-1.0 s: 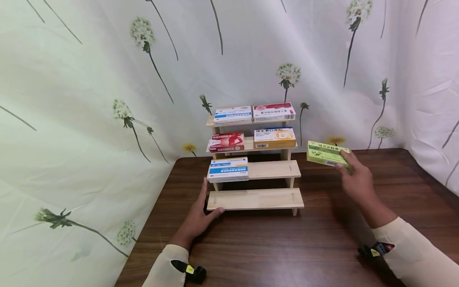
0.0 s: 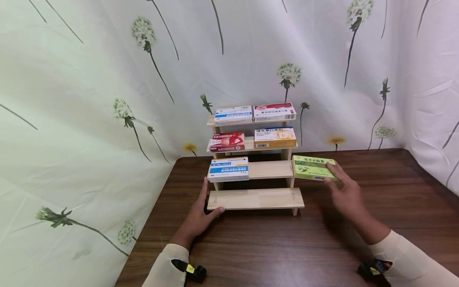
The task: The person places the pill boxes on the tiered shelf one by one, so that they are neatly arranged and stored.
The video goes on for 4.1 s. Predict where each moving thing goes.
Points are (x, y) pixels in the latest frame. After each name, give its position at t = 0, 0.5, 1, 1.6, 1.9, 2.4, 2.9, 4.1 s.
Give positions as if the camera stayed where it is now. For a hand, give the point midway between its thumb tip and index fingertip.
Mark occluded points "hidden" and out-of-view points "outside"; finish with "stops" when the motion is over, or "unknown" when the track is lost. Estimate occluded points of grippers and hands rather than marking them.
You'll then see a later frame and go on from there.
green pill box: (315, 168) (305, 166) (290, 165) (282, 165) (279, 165) (276, 165) stops
right hand: (317, 170) (306, 168) (292, 168) (282, 167) (280, 167) (277, 167) (276, 169) unknown

